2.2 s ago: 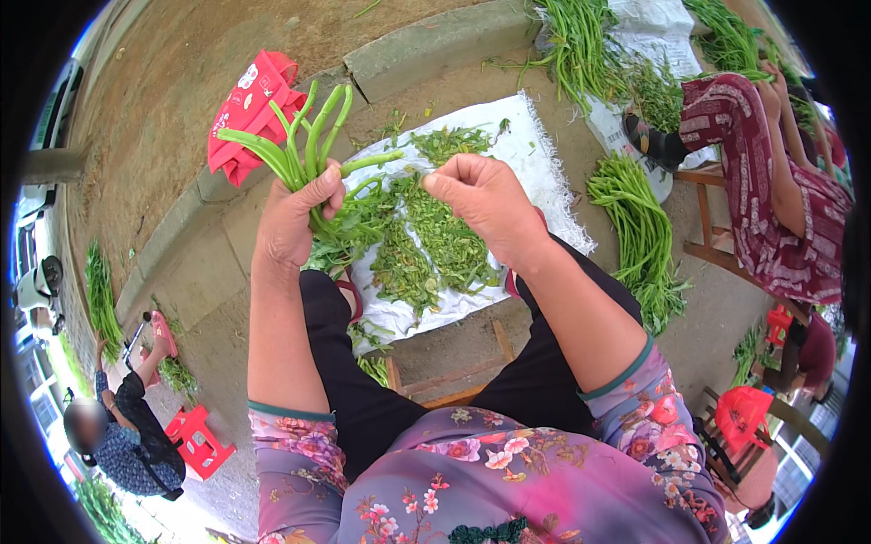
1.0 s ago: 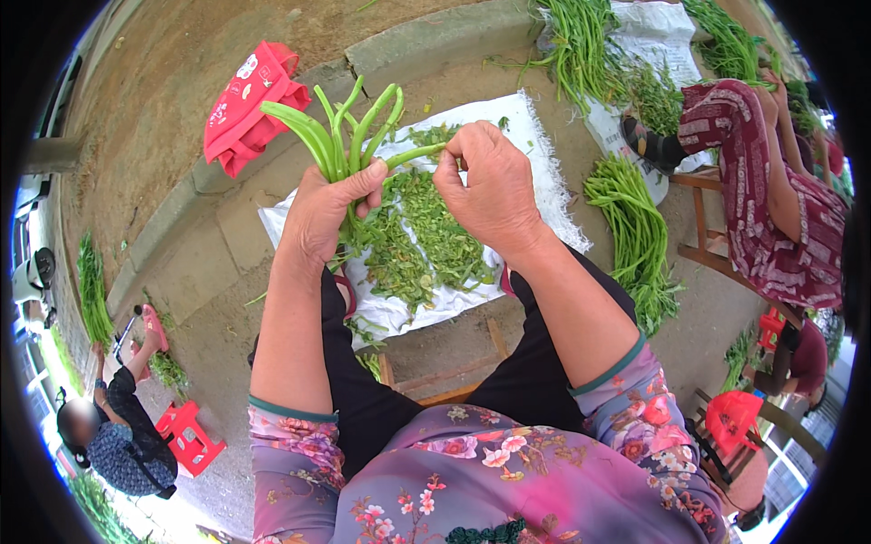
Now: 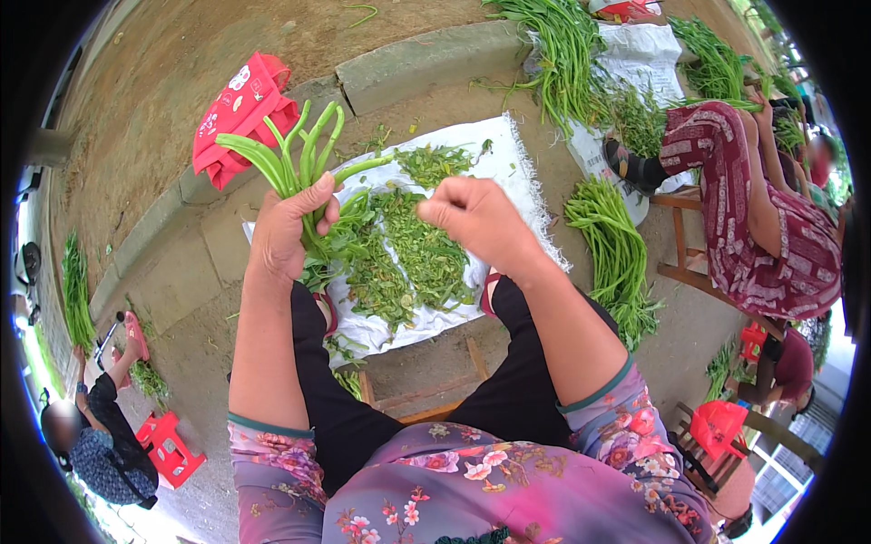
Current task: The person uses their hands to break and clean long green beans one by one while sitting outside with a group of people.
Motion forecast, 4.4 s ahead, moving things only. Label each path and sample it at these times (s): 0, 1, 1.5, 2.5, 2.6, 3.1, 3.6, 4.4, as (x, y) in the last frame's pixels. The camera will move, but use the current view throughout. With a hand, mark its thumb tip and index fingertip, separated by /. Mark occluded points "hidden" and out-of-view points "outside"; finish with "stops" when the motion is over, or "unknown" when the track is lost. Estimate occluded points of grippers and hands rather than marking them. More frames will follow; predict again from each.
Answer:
bunch of long green vegetable stalks: (299, 182) (329, 190) (336, 199) (307, 202) (309, 204) (314, 209) (324, 209) (330, 212)
left hand: (332, 174)/(334, 185) (371, 203)/(362, 213) (380, 207)/(368, 219) (342, 207)/(332, 214) (345, 210)/(335, 216) (356, 219)/(342, 222) (357, 222)/(341, 224) (359, 231)/(351, 218)
right hand: (437, 206)/(437, 211) (430, 214)/(435, 211) (434, 220)/(442, 219) (435, 214)/(427, 208) (432, 212)/(422, 200) (414, 227)/(411, 217) (414, 243)/(420, 240) (430, 235)/(437, 233)

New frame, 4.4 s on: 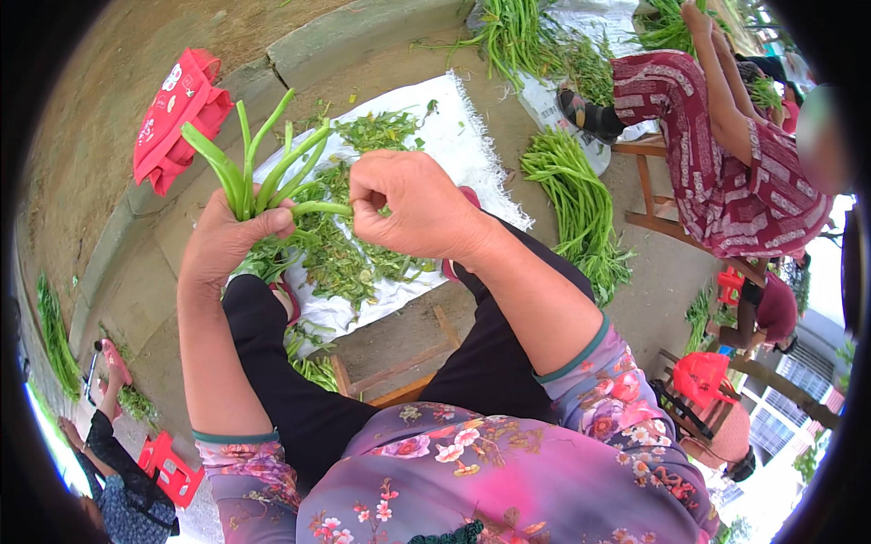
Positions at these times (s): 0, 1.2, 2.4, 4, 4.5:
bunch of long green vegetable stalks: (256, 199) (228, 176) (241, 187) (232, 168) (243, 177)
left hand: (290, 214)/(282, 202) (261, 182)/(260, 171) (281, 197)/(277, 184) (262, 175)/(265, 169) (284, 188)/(279, 176)
right hand: (362, 206)/(370, 203) (346, 169)/(331, 172) (345, 193)/(349, 200) (363, 202)/(358, 202) (353, 181)/(342, 166)

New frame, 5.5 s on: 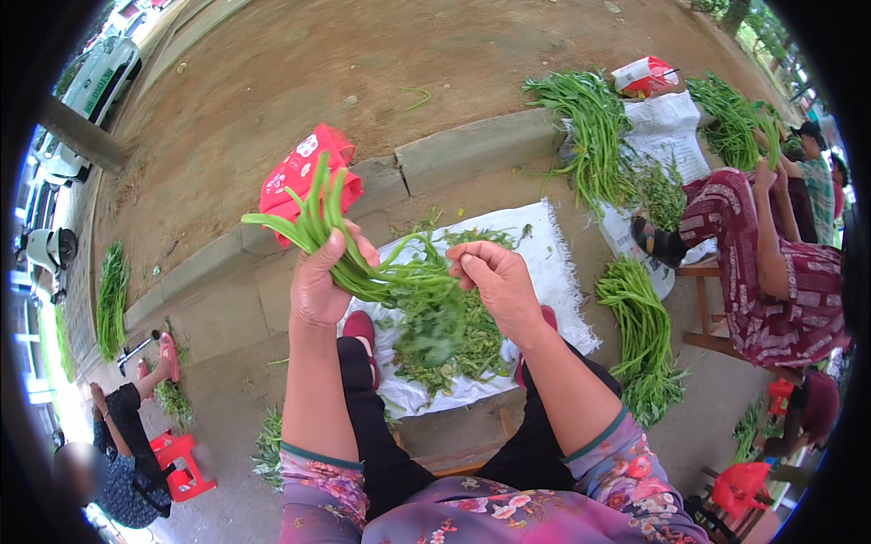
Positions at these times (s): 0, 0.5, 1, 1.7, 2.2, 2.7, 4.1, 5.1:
bunch of long green vegetable stalks: (361, 272) (365, 267) (385, 264) (391, 271) (325, 287) (368, 263) (395, 275) (411, 279)
left hand: (335, 233)/(352, 228) (328, 220)/(346, 218) (367, 229)/(385, 226) (394, 237)/(406, 240) (230, 241)/(257, 239) (414, 270)/(399, 265) (424, 281)/(416, 276) (444, 296)/(440, 275)
right hand: (463, 258)/(448, 256) (457, 248)/(452, 246) (423, 272)/(432, 266) (439, 260)/(452, 262) (480, 254)/(464, 246) (448, 268)/(446, 269) (451, 245)/(454, 265) (489, 237)/(485, 226)

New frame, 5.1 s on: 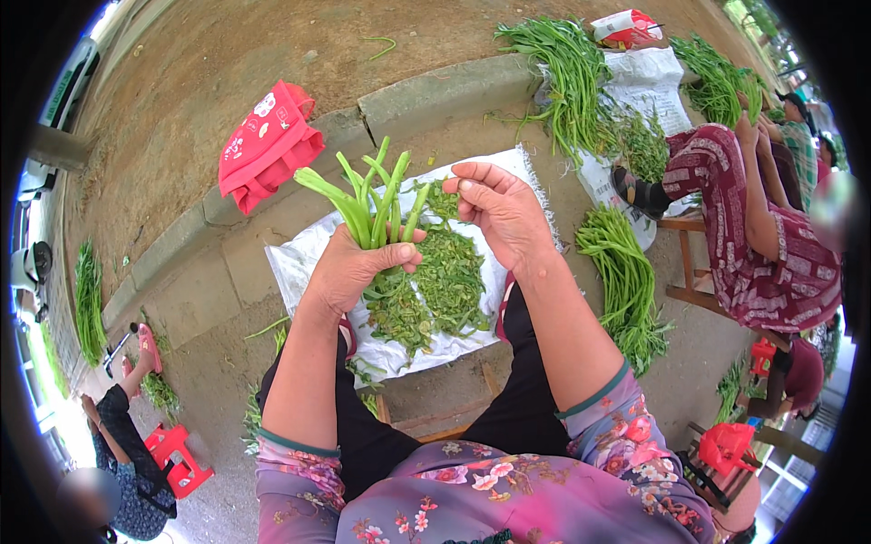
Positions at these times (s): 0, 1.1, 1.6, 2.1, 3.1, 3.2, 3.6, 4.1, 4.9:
bunch of long green vegetable stalks: (377, 234) (326, 218) (371, 223) (386, 232) (338, 231) (335, 232) (344, 236) (368, 230) (315, 231)
left hand: (415, 250)/(410, 227) (342, 187)/(350, 185) (407, 224)/(409, 221) (426, 242)/(426, 237) (363, 235)/(366, 237) (357, 244)/(348, 227) (365, 243)/(361, 235) (388, 241)/(389, 235) (320, 222)/(337, 220)
right hand: (463, 183)/(457, 171) (522, 159)/(506, 179) (484, 158)/(468, 171) (479, 159)/(460, 168) (454, 203)/(454, 201) (456, 210)/(457, 210) (454, 209)/(462, 212) (461, 179)/(462, 187) (448, 218)/(445, 221)

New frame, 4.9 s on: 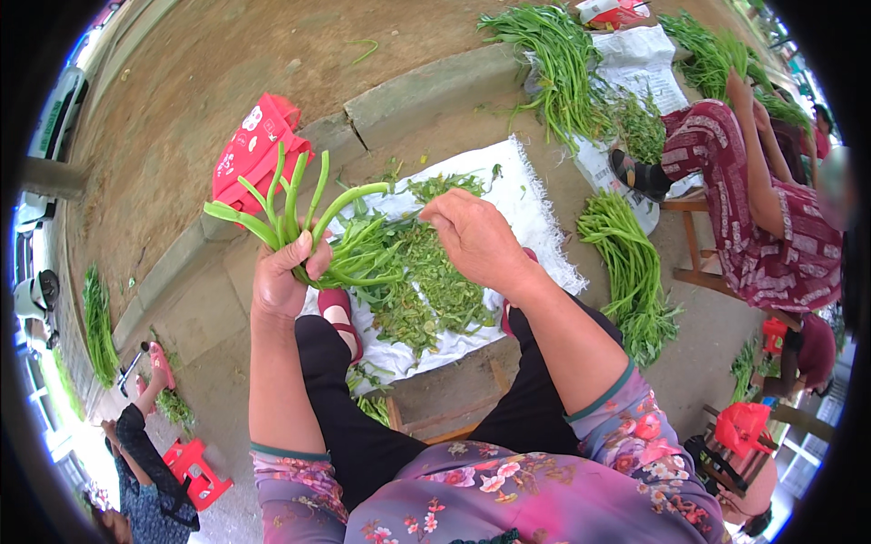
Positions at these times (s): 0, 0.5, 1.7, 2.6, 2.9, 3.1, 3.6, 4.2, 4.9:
bunch of long green vegetable stalks: (302, 245) (324, 257) (344, 264) (309, 242) (308, 248) (311, 256) (306, 257) (308, 244) (311, 253)
left hand: (305, 236)/(324, 231) (346, 272)/(343, 257) (370, 294)/(367, 273) (338, 248)/(335, 240) (340, 255)/(343, 253) (340, 266)/(337, 259) (333, 264)/(334, 256) (326, 249)/(330, 236) (336, 266)/(337, 254)
right hand: (436, 219)/(433, 223) (441, 212)/(439, 212) (433, 221)/(426, 230) (429, 237)/(429, 231) (434, 249)/(429, 243) (436, 257)/(437, 258) (436, 261)/(429, 260) (441, 212)/(438, 208) (430, 242)/(423, 240)

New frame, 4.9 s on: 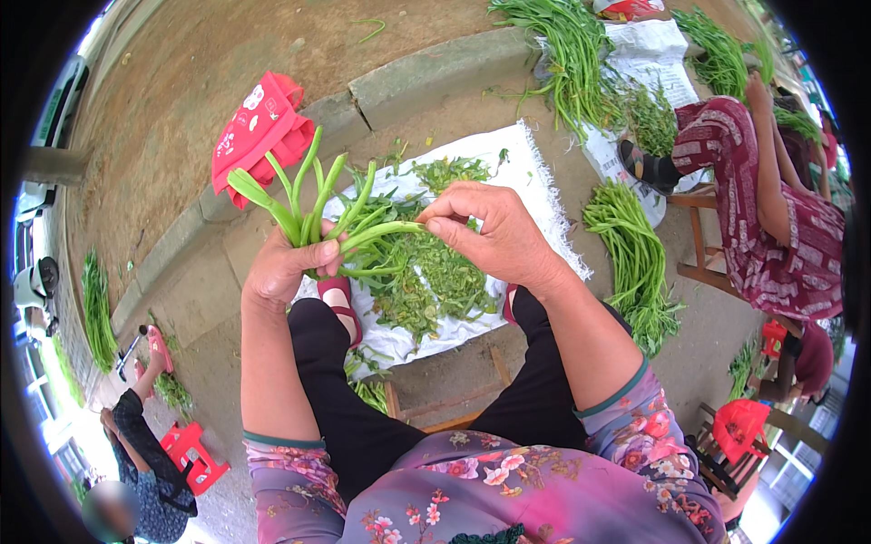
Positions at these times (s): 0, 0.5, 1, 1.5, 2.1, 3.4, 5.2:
bunch of long green vegetable stalks: (310, 234) (316, 232) (318, 225) (306, 224) (309, 222) (342, 221) (332, 224)
left hand: (336, 249)/(337, 236) (345, 239)/(345, 232) (347, 231)/(347, 220) (329, 225)/(333, 220) (331, 226)/(336, 215) (363, 221)/(373, 223) (366, 231)/(365, 219)
right hand: (437, 225)/(428, 223) (436, 223)/(440, 227) (434, 201)/(438, 204) (462, 163)/(463, 172) (442, 192)/(443, 178) (468, 153)/(461, 154) (479, 174)/(483, 186)

